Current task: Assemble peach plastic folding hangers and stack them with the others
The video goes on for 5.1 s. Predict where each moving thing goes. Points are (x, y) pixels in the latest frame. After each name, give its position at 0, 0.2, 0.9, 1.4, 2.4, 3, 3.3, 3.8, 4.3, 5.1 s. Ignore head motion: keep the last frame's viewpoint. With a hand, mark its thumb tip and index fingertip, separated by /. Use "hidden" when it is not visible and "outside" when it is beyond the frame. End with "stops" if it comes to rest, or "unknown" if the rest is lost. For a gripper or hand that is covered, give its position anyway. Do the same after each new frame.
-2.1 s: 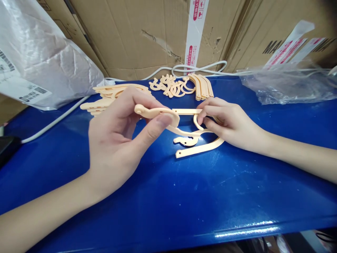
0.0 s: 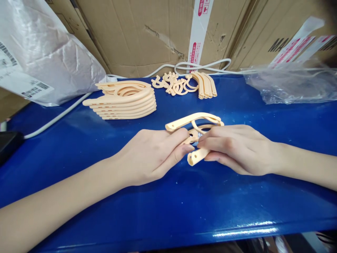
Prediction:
peach folding hanger body: (216, 125) (232, 119) (244, 116) (256, 105) (243, 109) (244, 109) (243, 112) (243, 112) (240, 114) (236, 116)
peach plastic hook-shaped clip: (190, 139) (189, 137) (185, 141) (195, 127) (183, 138) (185, 134) (183, 137) (182, 137) (181, 140) (181, 143)
left hand: (189, 145)/(183, 149) (187, 143)/(184, 148) (191, 148)/(185, 149) (201, 131)/(184, 143) (192, 141)/(172, 149) (187, 140)/(174, 148) (194, 145)/(172, 149) (193, 146)/(170, 144) (188, 144)/(165, 145) (186, 146)/(161, 149)
right hand: (209, 160)/(199, 151) (205, 157)/(199, 150) (203, 150)/(200, 142) (206, 137)/(204, 134) (197, 142)/(192, 137) (198, 144)/(192, 137) (200, 144)/(191, 137) (199, 144)/(189, 135) (199, 146)/(190, 138) (198, 147)/(190, 143)

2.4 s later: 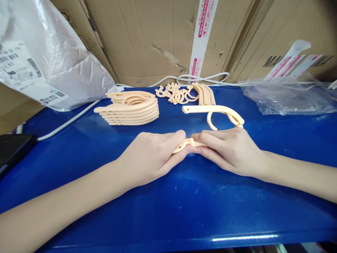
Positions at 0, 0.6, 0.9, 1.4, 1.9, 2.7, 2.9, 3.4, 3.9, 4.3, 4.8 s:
peach folding hanger body: (236, 121) (237, 121) (235, 123) (236, 123) (234, 125) (231, 126) (231, 126) (231, 127) (231, 127) (230, 127) (227, 129)
peach plastic hook-shaped clip: (183, 145) (184, 141) (182, 144) (181, 144) (181, 146) (180, 149) (180, 150) (180, 151) (180, 152) (180, 155) (182, 146)
left hand: (191, 148)/(172, 155) (186, 147)/(174, 154) (193, 151)/(172, 155) (191, 153)/(171, 149) (187, 151)/(166, 151) (185, 152)/(162, 154) (185, 153)/(162, 154) (185, 152)/(162, 155) (186, 152)/(164, 156) (185, 158)/(164, 158) (186, 162)/(176, 165)
right hand: (196, 149)/(191, 144) (196, 151)/(191, 144) (198, 151)/(190, 144) (197, 151)/(188, 142) (197, 153)/(189, 145) (196, 154)/(190, 149) (197, 155)/(190, 150) (197, 156)/(191, 151) (197, 155)/(191, 150) (196, 160)/(192, 154) (195, 165)/(195, 157)

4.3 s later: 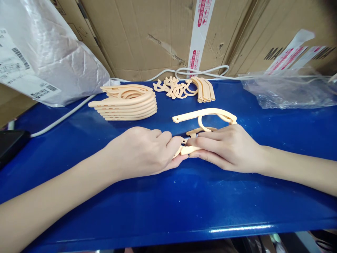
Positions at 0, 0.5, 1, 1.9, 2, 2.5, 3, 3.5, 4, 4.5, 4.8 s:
peach folding hanger body: (230, 119) (227, 122) (223, 158) (221, 149) (220, 148) (219, 149) (218, 150) (216, 145) (215, 143) stops
peach plastic hook-shaped clip: (179, 149) (180, 140) (104, 143) (150, 124) (154, 123) (170, 116) (193, 127) (196, 122) (198, 123) hidden hidden
peach plastic hook-shaped clip: (193, 132) (193, 132) (190, 137) (191, 132) (191, 131) (194, 137) (193, 138) (191, 139) (193, 135) (194, 132) (193, 133)
left hand: (183, 153)/(162, 153) (184, 156)/(175, 159) (182, 196)/(170, 183) (188, 152)/(189, 138) (188, 152)/(190, 137) (194, 165)/(189, 132) (187, 163)/(191, 155) (186, 156)/(196, 148) (183, 154)/(197, 147) (182, 154)/(202, 155) (191, 157)/(203, 148)
right hand: (195, 154)/(191, 148) (194, 159)/(194, 151) (196, 146)/(201, 145) (200, 133)/(205, 139) (199, 132)/(204, 136) (199, 132)/(202, 133) (200, 130)/(203, 134) (200, 127)/(206, 131) (200, 128)/(195, 102) (197, 129)/(195, 118) (196, 129)/(194, 121)

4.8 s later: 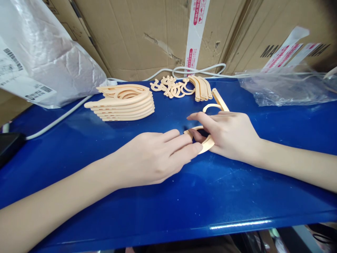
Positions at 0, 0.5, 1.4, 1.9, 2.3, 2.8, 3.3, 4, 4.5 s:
peach folding hanger body: (210, 141) (211, 140) (212, 137) (212, 136) (212, 135) (212, 136) (213, 137) (210, 138) (195, 141)
peach plastic hook-shaped clip: hidden hidden hidden hidden hidden hidden hidden (170, 125) (177, 115)
left hand: (188, 156)/(200, 146) (189, 159)/(181, 154) (188, 157)/(183, 154) (187, 156)/(183, 151) (185, 153)/(184, 150) (185, 153)/(187, 148) (182, 152)/(196, 148) (179, 143)/(190, 141) (175, 140)/(185, 135)
right hand: (194, 128)/(192, 120) (194, 128)/(192, 123) (192, 130)/(185, 110) (192, 126)/(189, 117) (193, 127)/(188, 120) (196, 128)/(188, 122) (194, 136)/(191, 109) (196, 147)/(183, 129) (200, 141)/(190, 136)

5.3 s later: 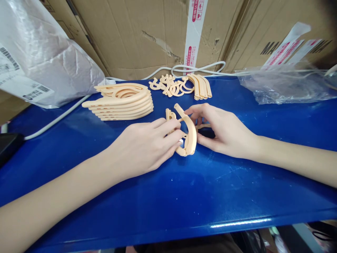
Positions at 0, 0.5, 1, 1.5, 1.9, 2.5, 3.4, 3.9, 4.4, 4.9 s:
peach plastic hook-shaped clip: (172, 116) (171, 117) (175, 115) (178, 113) (179, 113) (183, 116) (186, 118) stops
peach plastic hook-shaped clip: (200, 126) (200, 138) (198, 153) (201, 156) (206, 149) (203, 113) (215, 119) (210, 116) (214, 113) (200, 121)
left hand: (179, 142)/(178, 138) (187, 160)/(176, 141) (180, 149)/(175, 138) (175, 147)/(175, 141) (176, 147)/(176, 140) (183, 151)/(172, 144) (182, 145)/(172, 141) (181, 148)/(191, 135) (181, 148)/(195, 133) (180, 149)/(191, 136)
right hand: (191, 134)/(185, 118) (199, 139)/(188, 130) (193, 133)/(189, 124) (195, 135)/(184, 126) (193, 132)/(182, 126) (197, 113)/(191, 123) (206, 103)/(192, 110) (196, 116)/(192, 105) (201, 119)/(196, 132) (194, 129)/(190, 133)

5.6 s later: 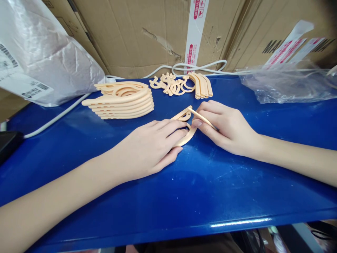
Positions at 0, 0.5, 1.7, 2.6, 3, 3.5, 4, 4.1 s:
peach plastic hook-shaped clip: (202, 118) (200, 122) (198, 123) (195, 124) (198, 118) (195, 117) (196, 121) (196, 121)
right hand: (196, 124)/(200, 132) (195, 127)/(189, 130) (193, 129)/(191, 133) (193, 130)/(188, 131) (194, 125)/(198, 132) stops

